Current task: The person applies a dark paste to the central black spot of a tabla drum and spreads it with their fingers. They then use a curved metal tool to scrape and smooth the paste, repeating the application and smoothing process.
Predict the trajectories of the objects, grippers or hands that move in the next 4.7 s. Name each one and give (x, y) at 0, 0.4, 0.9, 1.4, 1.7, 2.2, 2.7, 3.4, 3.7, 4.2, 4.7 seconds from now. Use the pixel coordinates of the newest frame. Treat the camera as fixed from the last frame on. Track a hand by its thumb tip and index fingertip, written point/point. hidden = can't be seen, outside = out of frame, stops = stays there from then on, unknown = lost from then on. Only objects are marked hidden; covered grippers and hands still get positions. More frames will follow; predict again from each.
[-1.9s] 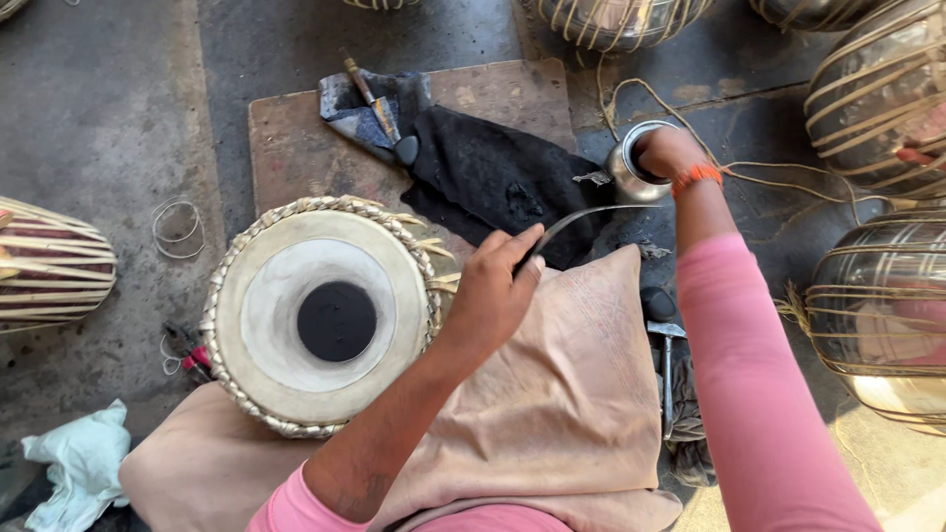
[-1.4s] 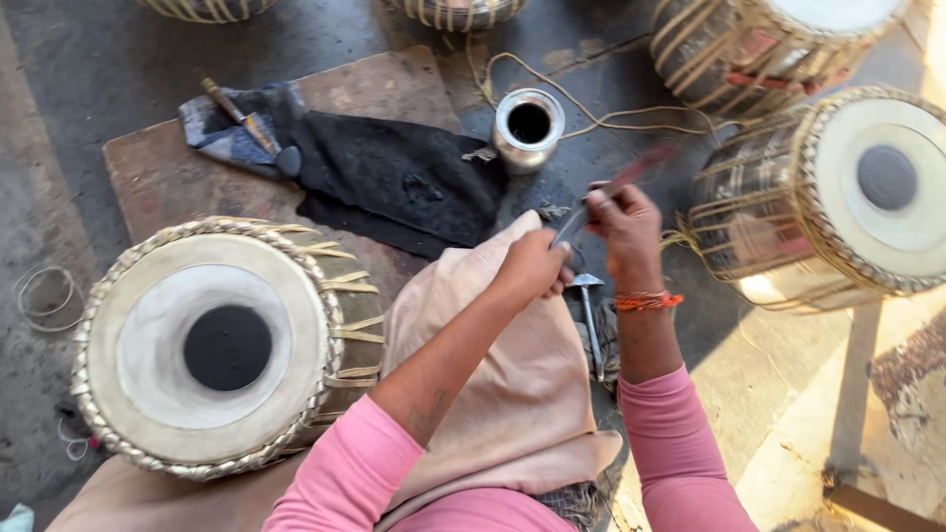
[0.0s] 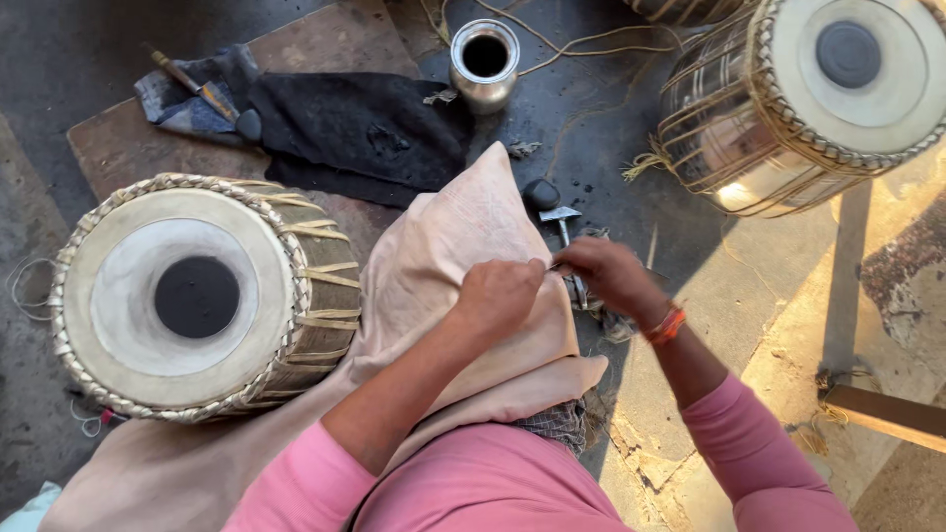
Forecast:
curved metal scraper blade: (553, 266) (560, 262) (569, 235) (577, 230) (598, 225) (587, 216) (603, 209) (596, 280) (594, 255) (585, 243) (562, 279)
grey wiping rag: (609, 310) (609, 310) (605, 288) (623, 286) (636, 264) (633, 278) (627, 329) (600, 263) (576, 257) (564, 263) (584, 253)
small steel tuning hammer: (568, 248) (568, 248) (568, 248) (577, 246) (569, 220) (567, 165) stops
left hand: (524, 286)/(525, 281) (524, 287)/(522, 287) (512, 288)/(506, 296) (531, 279)/(534, 301) (549, 279)/(551, 302) (537, 280)/(543, 302) (551, 281)/(558, 300) (563, 328)/(563, 347) (550, 322)/(547, 344) (542, 322)/(543, 339) (522, 353)/(519, 372)
right hand: (567, 260)/(563, 252) (564, 266)/(561, 266) (623, 276)/(628, 267) (647, 289)/(642, 275) (657, 281)/(654, 271) (687, 325)/(674, 321) (687, 313)/(659, 290) (637, 230)/(618, 235) (593, 258)/(580, 261) (571, 262)/(563, 265) (604, 230)/(595, 239)

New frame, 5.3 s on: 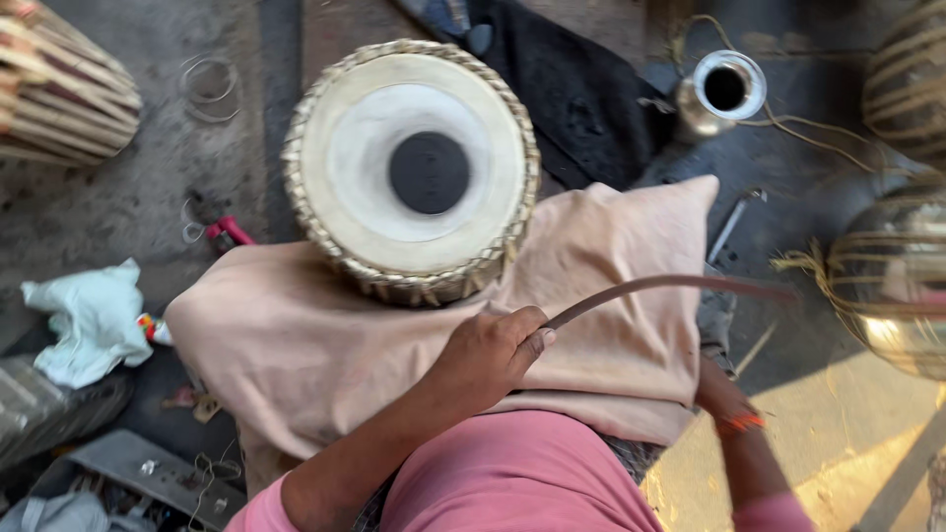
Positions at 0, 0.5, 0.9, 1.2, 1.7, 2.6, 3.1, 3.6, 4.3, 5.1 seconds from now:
curved metal scraper blade: (650, 282) (540, 201) (444, 125) (441, 135) (437, 203) (439, 154) (447, 185) (618, 107) (663, 125) (499, 142)
left hand: (547, 336)/(534, 340) (387, 244)/(380, 236) (360, 200)/(381, 152) (366, 201)/(391, 155) (357, 261)/(387, 217) (368, 210)/(401, 170) (365, 221)/(394, 187) (547, 228)/(545, 213) (595, 248)/(590, 234) (481, 272)/(473, 256)
right hand: (654, 357)/(659, 338) (578, 227)/(576, 201) (515, 178)/(503, 144) (511, 194)/(494, 150) (515, 265)/(495, 217) (520, 231)/(508, 185) (540, 236)/(531, 206) (584, 201)/(581, 196) (637, 153)/(640, 148) (581, 106)/(583, 100)

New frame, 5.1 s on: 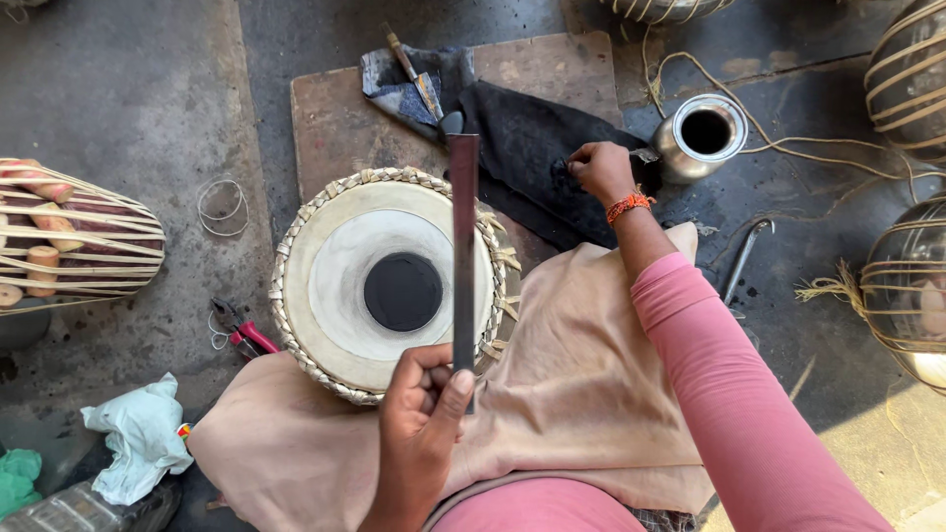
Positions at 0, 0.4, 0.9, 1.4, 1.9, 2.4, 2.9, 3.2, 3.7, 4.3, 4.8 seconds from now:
tabla drum with braided rim and black spot: (392, 285) (392, 285) (392, 285) (392, 285) (392, 285) (392, 285) (392, 285) (392, 285) (392, 285) (422, 274) (436, 269)
curved metal scraper blade: (464, 251) (472, 237) (507, 229) (584, 140) (563, 155) stops
black paste-stained cloth: (544, 163) (549, 164) (536, 182) (524, 162) stops
round black polishing stone: hidden hidden hidden hidden (714, 270) (742, 269) (668, 335) (636, 390) (561, 198) (517, 210) (517, 210)
left hand: (469, 374)/(461, 354) (467, 371)/(461, 349) (497, 357)/(492, 336) (558, 350)/(525, 300) (467, 407)/(467, 370) (487, 416)/(486, 380) (471, 419)/(471, 383) (421, 425)/(423, 391) (382, 413)/(374, 381) (338, 225)/(321, 182) (352, 221)/(336, 185)
right hand: (566, 162)/(567, 155) (588, 137)/(593, 101) (545, 168)/(546, 169) (574, 172)/(578, 154) (695, 257)/(710, 229) (718, 281)/(752, 255) (654, 372)/(677, 335) (635, 389)/(634, 368) (543, 207)/(564, 170) (443, 353)/(420, 254) (437, 361)/(419, 265)

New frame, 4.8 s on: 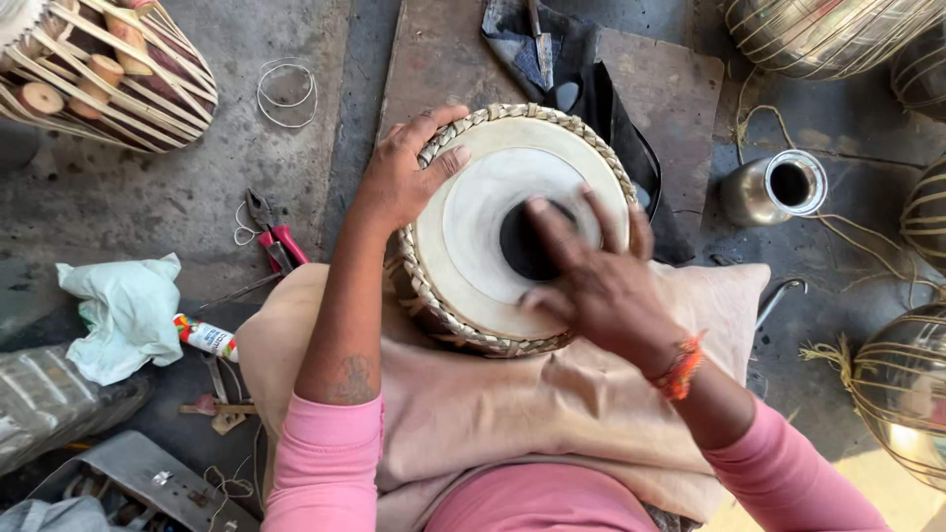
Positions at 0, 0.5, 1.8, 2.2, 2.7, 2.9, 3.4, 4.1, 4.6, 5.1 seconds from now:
tabla drum with braided rim and black spot: (517, 231) (512, 227) (542, 238) (533, 228) (541, 231) (542, 233) (543, 232) (546, 236) (552, 240) (555, 237)
left hand: (469, 153)/(459, 111) (466, 150)/(452, 106) (518, 154)/(512, 109) (477, 153)/(461, 112) (495, 156)/(488, 108) (498, 157)/(491, 109) (496, 156)/(490, 111) (493, 143)/(489, 103) (493, 139)/(498, 121) (496, 138)/(501, 120)
right hand: (526, 319)/(544, 219) (522, 322)/(550, 234) (526, 330)/(560, 227) (534, 302)/(565, 220) (538, 334)/(533, 232) (518, 322)/(519, 219) (515, 286)/(540, 181) (537, 339)/(538, 239) (529, 344)/(555, 235) (496, 340)/(509, 235)

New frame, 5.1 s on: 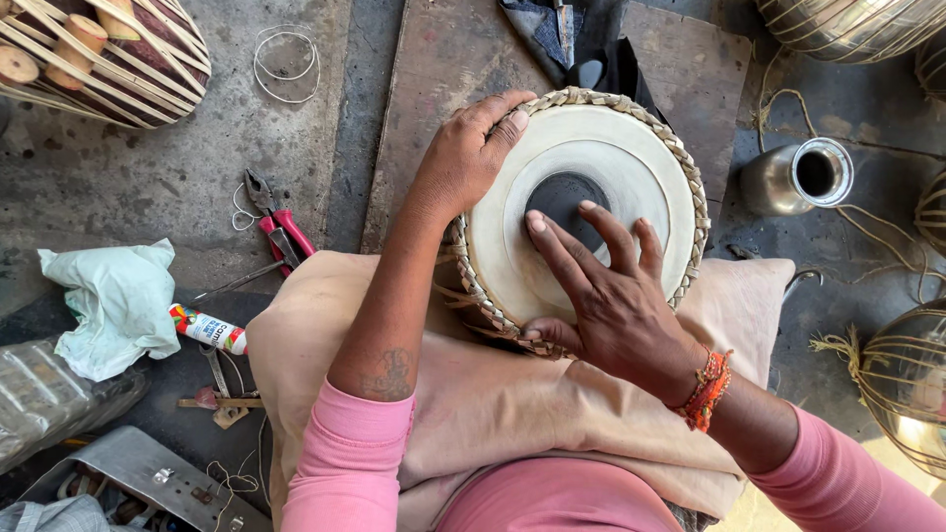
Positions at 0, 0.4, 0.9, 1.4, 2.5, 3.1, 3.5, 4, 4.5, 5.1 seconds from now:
tabla drum with braided rim and black spot: (576, 223) (578, 225) (571, 213) (572, 214) (576, 215) (560, 217) (549, 221) stops
left hand: (523, 116)/(527, 96) (525, 118)/(529, 97) (496, 117)/(486, 108) (497, 114)/(502, 87) (502, 119)/(499, 105) (484, 127)/(451, 95) (510, 154)/(486, 87) stops
right hand: (523, 335)/(540, 223) (528, 300)/(557, 190) (574, 293)/(601, 215) (538, 360)/(555, 242) (544, 306)/(582, 204) (608, 278)/(631, 198) (580, 356)/(585, 247) (568, 336)/(596, 232) (572, 343)/(599, 237) (581, 375)/(597, 255)

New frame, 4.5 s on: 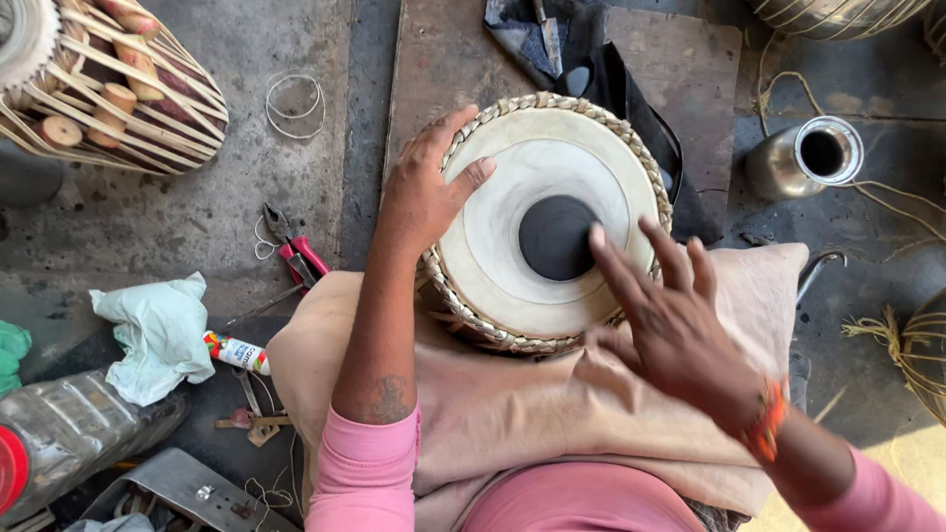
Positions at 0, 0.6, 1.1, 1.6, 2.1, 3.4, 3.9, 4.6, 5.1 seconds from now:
left hand: (494, 165)/(467, 111) (497, 163)/(468, 109) (499, 164)/(471, 107) (500, 162)/(473, 107) (486, 163)/(456, 114) (525, 152)/(516, 93) (528, 155)/(516, 92) (530, 154)/(516, 91) (539, 152)/(524, 89)
right hand: (574, 341)/(590, 235) (584, 371)/(589, 253) (551, 374)/(540, 260) (536, 336)/(544, 219) (580, 290)/(586, 237) (643, 288)/(654, 198) (546, 321)/(549, 216) (572, 351)/(563, 235) (549, 324)/(549, 208)

